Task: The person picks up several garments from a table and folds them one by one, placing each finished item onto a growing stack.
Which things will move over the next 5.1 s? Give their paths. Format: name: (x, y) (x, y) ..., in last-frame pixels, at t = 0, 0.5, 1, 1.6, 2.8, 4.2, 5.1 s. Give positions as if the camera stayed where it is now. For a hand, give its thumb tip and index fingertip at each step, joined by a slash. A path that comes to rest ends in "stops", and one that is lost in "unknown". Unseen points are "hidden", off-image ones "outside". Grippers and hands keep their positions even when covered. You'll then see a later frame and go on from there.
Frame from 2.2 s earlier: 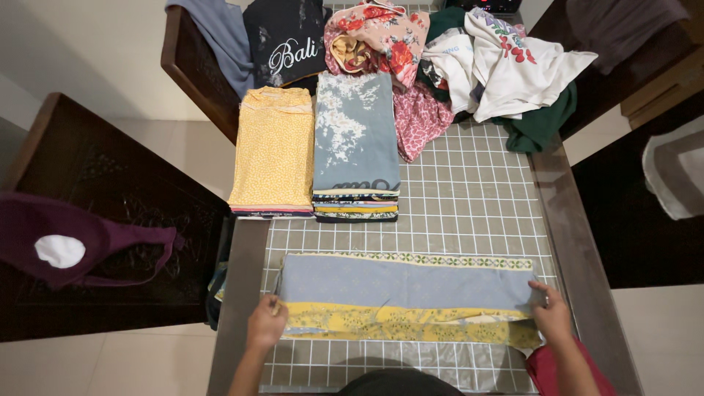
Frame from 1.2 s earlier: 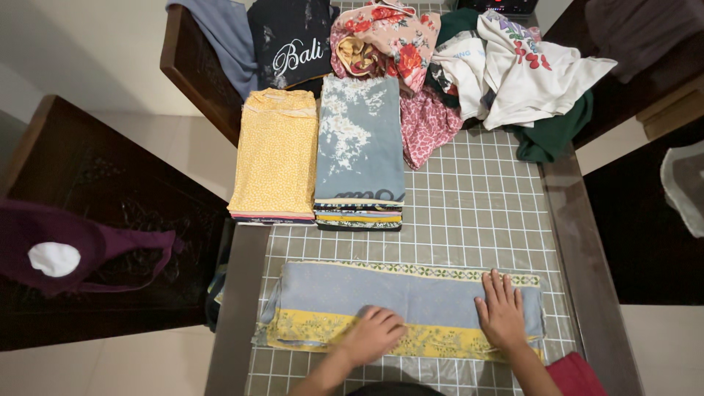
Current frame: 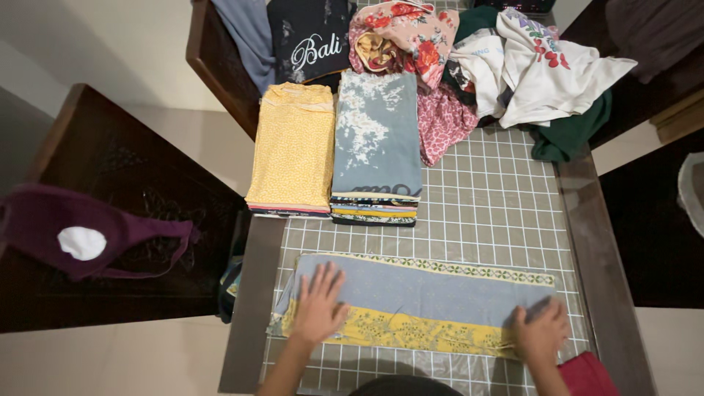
blue and yellow patterned cloth: (418, 305) (419, 305) (393, 298) (396, 296) (362, 279) (436, 98) (430, 111)
left hand: (346, 304)/(339, 269) (352, 286)/(347, 264) (341, 265)/(359, 269) (348, 288)/(337, 275) (345, 291)/(332, 293) (401, 102)/(391, 105) (389, 144)/(383, 152)
right hand: (518, 308)/(557, 295) (524, 301)/(525, 295) (398, 304)/(401, 276) (458, 290)/(461, 272) (385, 271)/(395, 246) (470, 115)/(467, 113) (466, 161)/(469, 168)

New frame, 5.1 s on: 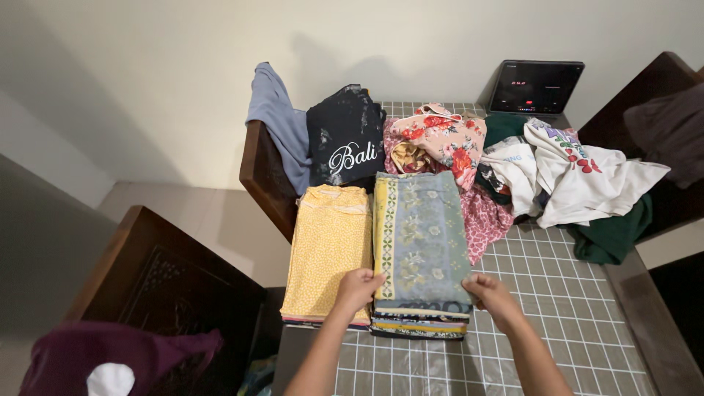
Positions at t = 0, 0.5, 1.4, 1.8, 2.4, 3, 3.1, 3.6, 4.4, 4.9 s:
pink floral top: (442, 136) (442, 136) (442, 136) (442, 136) (436, 138) (539, 153) (574, 166) (595, 300) (522, 322) (521, 361)
left hand: (385, 276)/(379, 282) (383, 278)/(374, 282) (422, 332)/(432, 304) (427, 319)/(441, 304) (418, 284)/(425, 268) (469, 260)/(450, 219) (498, 273)/(478, 222) (578, 294)/(584, 259) (409, 261)/(420, 252) (381, 332)/(405, 327)
right hand: (465, 282)/(469, 291) (465, 287)/(466, 291) (393, 238)/(392, 210) (398, 207)/(399, 189) (436, 135)/(436, 132) (616, 136)/(628, 115) (658, 154)/(670, 133) (634, 245)/(636, 222) (680, 294)/(662, 294) (678, 359)/(657, 329)

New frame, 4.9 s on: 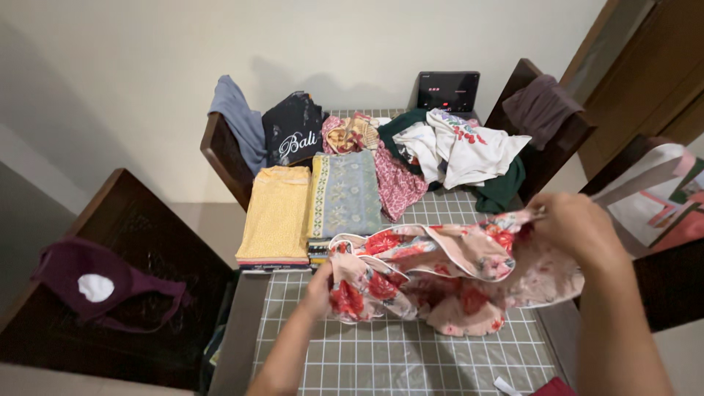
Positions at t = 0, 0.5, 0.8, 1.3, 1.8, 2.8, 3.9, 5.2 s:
pink floral top: (445, 270) (459, 270) (396, 307) (366, 301) (366, 305) (421, 274) (435, 274) (401, 236)
left hand: (331, 261)/(352, 257) (378, 336)/(383, 305) (344, 366)/(350, 342) (359, 376)/(345, 352) (358, 350)/(343, 336) (300, 266)/(291, 247) (263, 241)/(249, 222) (229, 227)/(244, 211)
right hand: (540, 230)/(529, 216) (570, 193)/(566, 184) (408, 219)/(402, 201) (403, 363)/(382, 337) (392, 340)/(395, 337) (559, 286)/(550, 271) (608, 268)/(597, 250) (639, 245)/(645, 242)

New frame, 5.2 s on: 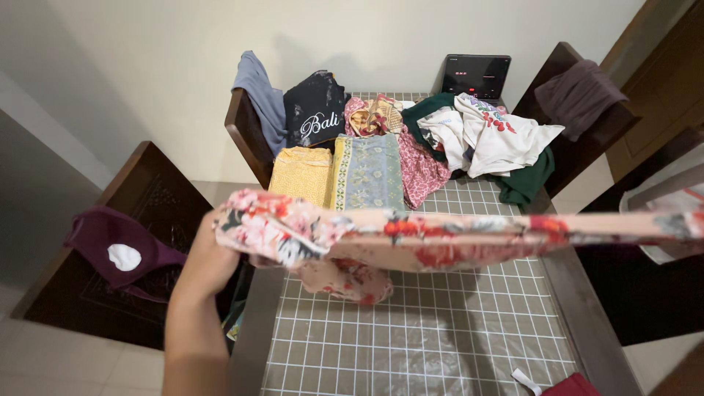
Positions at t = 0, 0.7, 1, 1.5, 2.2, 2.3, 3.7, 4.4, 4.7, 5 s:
pink floral top: (424, 240) (401, 156) (441, 242) (398, 307) (389, 324) (389, 324) (406, 305) (399, 317) (390, 322) (388, 314)
left hand: (257, 218)/(272, 203) (218, 132)/(228, 135) (273, 262)/(268, 251) (282, 389)/(288, 364) outside/(274, 392) (270, 380)/(265, 376) (316, 285)/(308, 278) (328, 286)/(316, 278) (319, 285)/(311, 283) (316, 285)/(308, 282)
right hand: (675, 268)/(682, 266) outside (701, 315)/(690, 312) (533, 392)/(525, 382) outside/(520, 393) (516, 360)/(516, 358) (508, 262)/(517, 266) (497, 267)/(504, 273) (464, 289)/(464, 296) (467, 278)/(464, 277)

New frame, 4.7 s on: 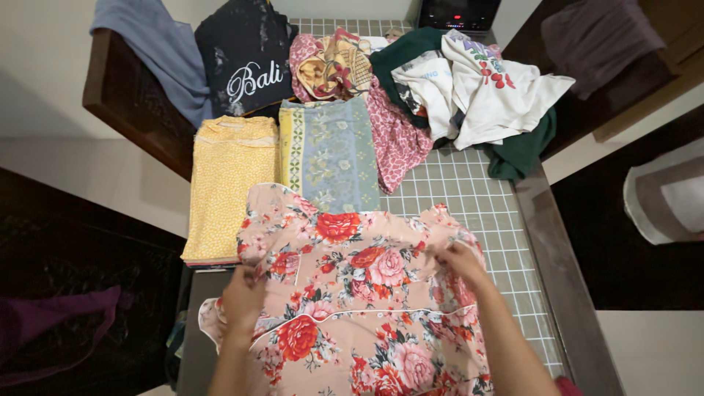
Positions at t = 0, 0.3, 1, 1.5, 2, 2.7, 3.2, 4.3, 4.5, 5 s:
pink floral top: (357, 306) (355, 303) (361, 297) (361, 300) (355, 296) (361, 292) (366, 291) (376, 281) (374, 282) (363, 279)
left hand: (265, 275)/(255, 272) (261, 277)/(251, 274) (327, 308)/(325, 291) (328, 310)/(325, 294) (324, 309)/(322, 293) (325, 303)/(323, 288) (327, 305)/(322, 294) (274, 273)/(264, 264) (274, 283)/(265, 273) (296, 332)/(292, 324)
right hand: (440, 251)/(440, 256) (445, 243)/(441, 241) (435, 263)/(434, 246) (437, 256)/(432, 253) (468, 266)/(468, 267) (454, 308)/(450, 296) (469, 292)/(474, 289) (485, 234)/(496, 235) (483, 240)/(496, 240) (456, 300)/(464, 292)

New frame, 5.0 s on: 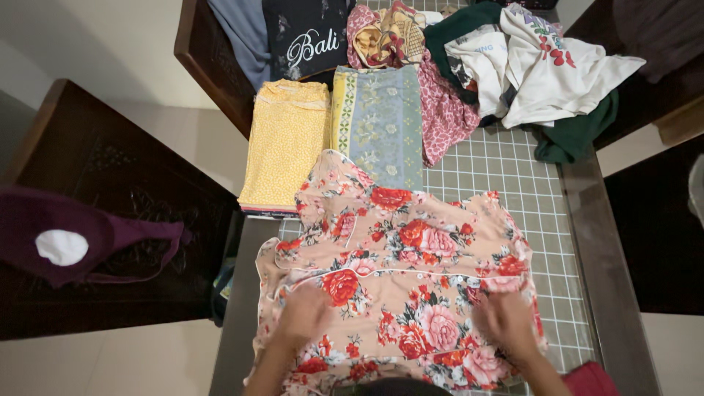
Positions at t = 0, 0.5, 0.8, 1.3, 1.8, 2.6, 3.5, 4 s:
pink floral top: (398, 272) (404, 275) (400, 290) (416, 294) (414, 295) (416, 288) (402, 275) (399, 281)
left hand: (329, 311)/(326, 302) (343, 378)/(344, 367) (332, 393)/(336, 378) (279, 384)/(285, 359) (294, 391)/(294, 357) (293, 302)/(273, 287) (282, 323)/(269, 307) (270, 326)/(250, 320)
right hand: (484, 308)/(493, 301) (477, 373)/(474, 357) (485, 390)/(485, 389) outside/(537, 393) (536, 372)/(525, 362) (546, 316)/(539, 319) (536, 322)/(550, 309) (542, 320)/(558, 306)

